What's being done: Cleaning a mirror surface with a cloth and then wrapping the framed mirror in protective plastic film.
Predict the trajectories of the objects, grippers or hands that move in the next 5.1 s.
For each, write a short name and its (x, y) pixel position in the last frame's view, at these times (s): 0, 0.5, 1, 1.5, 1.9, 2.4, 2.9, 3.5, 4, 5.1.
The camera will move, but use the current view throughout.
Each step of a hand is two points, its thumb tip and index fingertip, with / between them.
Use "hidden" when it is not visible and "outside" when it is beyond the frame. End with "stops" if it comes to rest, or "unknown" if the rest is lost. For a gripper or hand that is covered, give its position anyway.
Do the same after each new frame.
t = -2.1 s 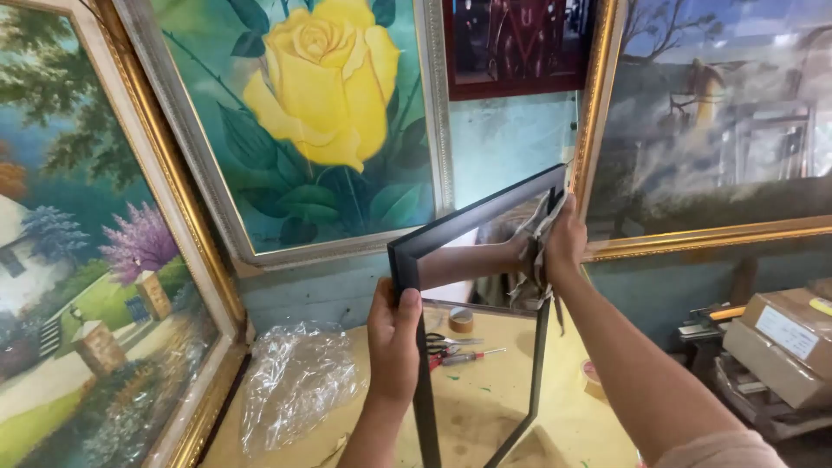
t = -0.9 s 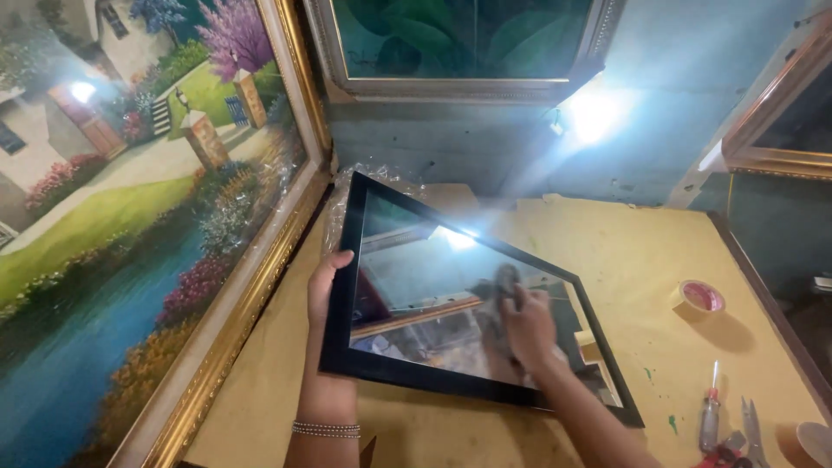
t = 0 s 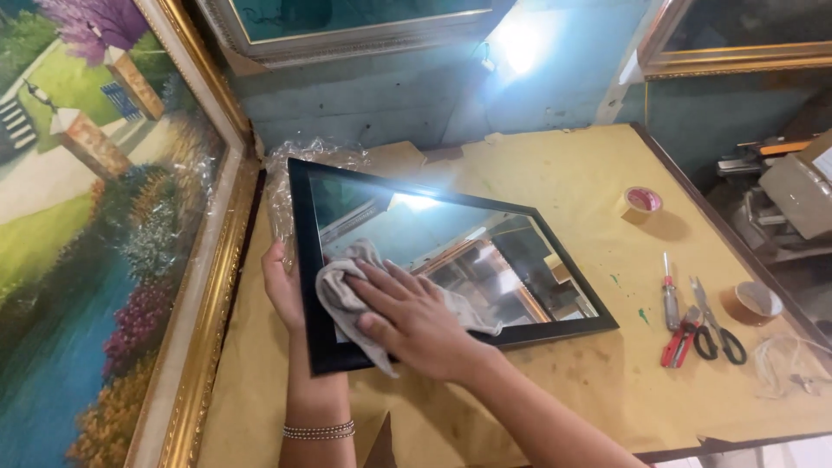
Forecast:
black-framed rectangular mirror: (439, 266) (427, 274) (420, 274) (414, 279) (425, 271) (420, 273) (429, 271) (421, 278) (417, 282) (428, 260)
gray cleaning cloth: (358, 296) (428, 291) (400, 298) (496, 283) (374, 295) (513, 288) (352, 301) (444, 252) (546, 256) (357, 214)
right hand: (359, 319)/(348, 280) (427, 289)/(427, 279) (408, 295)/(406, 285) (494, 284)/(493, 264) (359, 331)/(365, 289) (506, 289)/(509, 280) (353, 328)/(352, 294) (411, 251)/(427, 248) (538, 267)/(547, 266) (354, 246)/(344, 208)

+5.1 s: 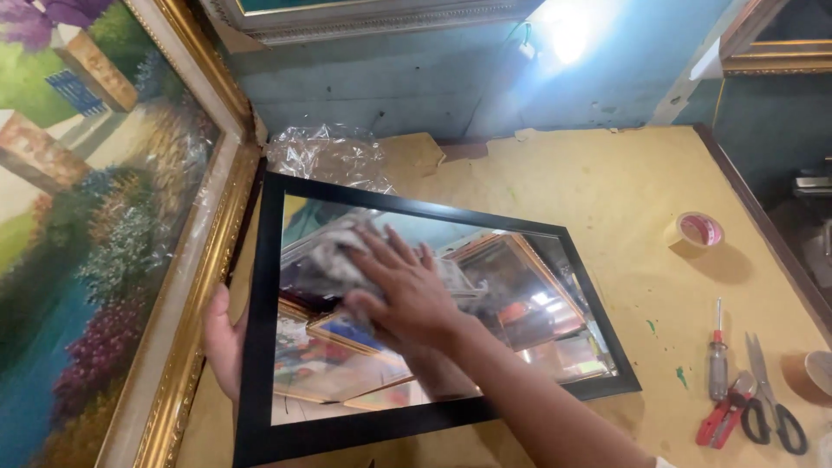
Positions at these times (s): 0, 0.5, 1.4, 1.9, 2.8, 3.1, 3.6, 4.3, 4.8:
black-framed rectangular mirror: (435, 319) (442, 318) (439, 341) (443, 351) (456, 327) (435, 307) (461, 289) (448, 312) (446, 318)
gray cleaning cloth: (354, 257) (451, 215) (282, 386) (480, 347) (390, 271) (412, 219) (484, 276) (330, 417) (564, 351)
left hand: (262, 284)/(298, 270) (262, 287)/(307, 270) (261, 316)/(296, 288) (306, 320)/(302, 295) (283, 306)/(287, 351) (235, 297)/(251, 277) (234, 283)/(238, 273) (299, 319)/(280, 269) (304, 294)/(303, 271)
right hand: (346, 300)/(340, 247) (424, 234)/(442, 207) outside/(283, 383) (446, 365)/(471, 334) (369, 313)/(381, 273) (409, 266)/(408, 222) (500, 299)/(499, 282) (335, 458)/(329, 399) (540, 357)/(549, 340)

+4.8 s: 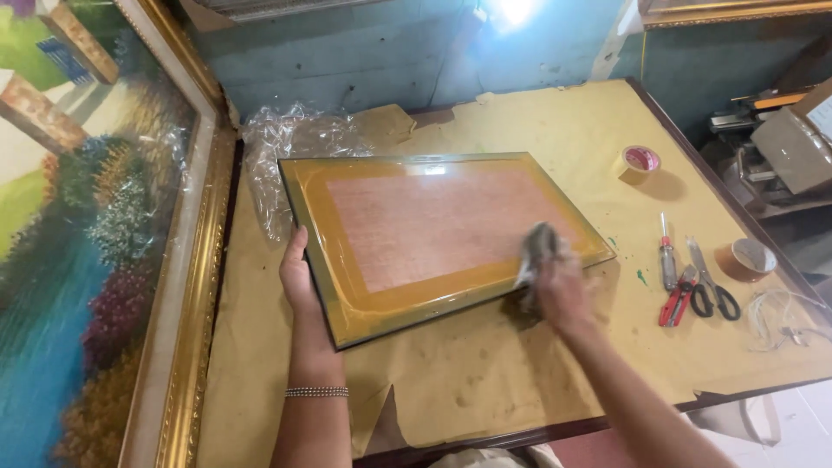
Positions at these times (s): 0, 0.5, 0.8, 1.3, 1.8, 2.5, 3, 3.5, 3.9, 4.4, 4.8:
black-framed rectangular mirror: (439, 234) (436, 235) (434, 230) (437, 231) (437, 233) (423, 239) (450, 223) (452, 227) (453, 229) (442, 221) (433, 223)
gray cleaning cloth: (539, 257) (561, 263) (530, 246) (300, 254) (452, 158) (575, 237) (485, 272) (449, 280) (540, 259) (357, 315) (509, 258)
left hand: (312, 223)/(304, 211) (278, 223)/(295, 209) (271, 228)/(283, 212) (260, 242)/(287, 219) (255, 244)/(282, 235) (265, 246)/(279, 254) (319, 211)/(318, 211) (325, 201)/(331, 197) (325, 199)/(331, 194) (272, 226)/(290, 212) (285, 214)/(297, 199)
right hand: (521, 265)/(525, 254) (569, 265)/(573, 265) (508, 242)/(523, 249) (288, 270)/(292, 227) (461, 146)/(460, 148) (581, 246)/(581, 252) (498, 301)/(488, 270) (463, 308)/(448, 276) (546, 274)/(548, 250) (392, 343)/(354, 316) (522, 275)/(511, 255)

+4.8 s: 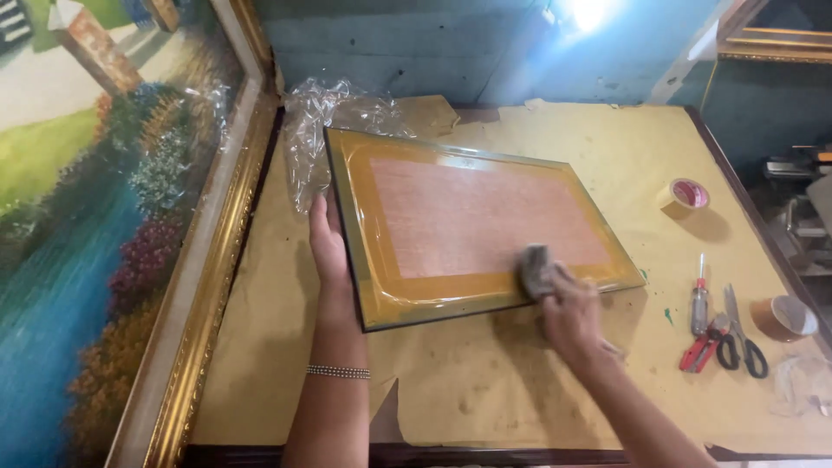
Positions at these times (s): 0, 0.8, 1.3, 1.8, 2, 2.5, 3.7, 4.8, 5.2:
black-framed rectangular mirror: (474, 227) (489, 232) (479, 238) (482, 222) (523, 218) (513, 225) (816, 91) (809, 96) (696, 126)
gray cleaning cloth: (538, 273) (385, 162) (583, 184) (537, 266) (483, 165) (637, 134) outside outside (749, 183)
left hand: (329, 195)/(340, 180) (338, 218)/(336, 196) (361, 237)/(343, 213) (357, 194)/(343, 211) (386, 193)/(364, 217) (368, 198)/(351, 224) (498, 132)/(443, 120) outside outside
right hand: (548, 293)/(540, 271) (383, 163)/(378, 139) (587, 183)/(581, 187) (529, 293)/(533, 253) (473, 194)/(472, 177) (614, 126)/(623, 162) outside outside (684, 229)/(709, 216)

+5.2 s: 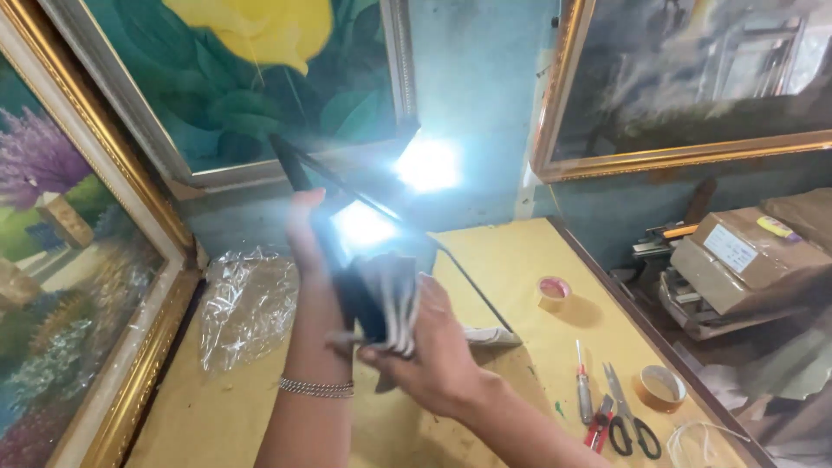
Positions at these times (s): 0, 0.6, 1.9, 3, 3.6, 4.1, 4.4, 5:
black-framed rectangular mirror: (390, 266) (362, 349) (337, 376) (358, 381) (369, 387) stops
gray cleaning cloth: (390, 306) (451, 331) (409, 303) (300, 411) (487, 450) (526, 409) (482, 393) (490, 393)
left hand: (318, 195)/(323, 195) (224, 324)/(233, 317) (170, 347)/(185, 348) (202, 376)/(217, 374) (233, 394)/(224, 402) (300, 398)/(292, 382) (399, 441)/(391, 414) (366, 464)/(350, 439)
right hand: (342, 347)/(374, 332) (434, 326)/(454, 336) (396, 303)/(418, 303) (286, 434)/(281, 400) outside/(482, 445) (546, 385)/(532, 397) (473, 422)/(471, 388) (480, 415)/(475, 403)

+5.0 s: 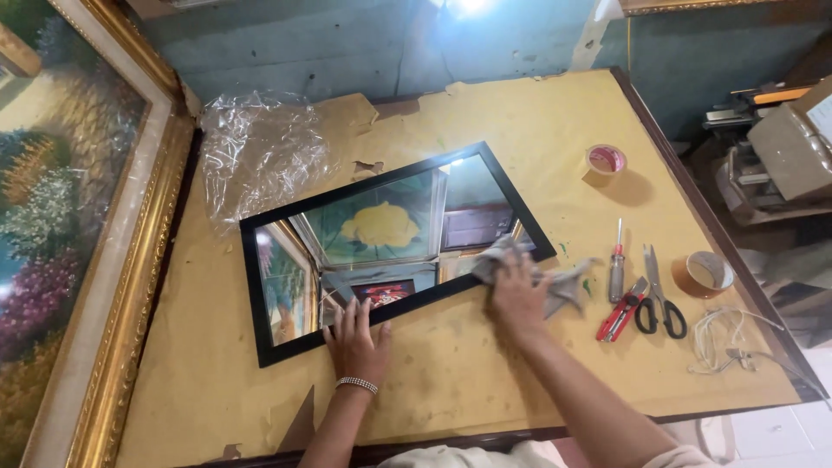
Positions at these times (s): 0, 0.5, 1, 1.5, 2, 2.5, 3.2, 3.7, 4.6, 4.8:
gray cleaning cloth: (517, 269) (545, 252) (533, 243) (476, 208) (443, 190) (448, 192) (456, 193) (347, 222) (251, 213) (248, 238)
left hand: (386, 325)/(369, 302) (409, 327)/(390, 293) (405, 326)/(384, 291) (261, 273)/(246, 252) (253, 269)/(242, 244) (253, 269)/(241, 245) (253, 268)/(241, 244) (253, 265)/(240, 242) (248, 264)/(234, 242) (224, 261)/(213, 243)
right hand: (503, 289)/(499, 277) (542, 267)/(537, 249) (529, 255)/(526, 249) (455, 217)/(457, 214) (420, 194)/(422, 175) (430, 195)/(435, 180) (448, 189)/(450, 194) (332, 236)/(334, 219) (229, 233)/(232, 217) (225, 261)/(226, 246)

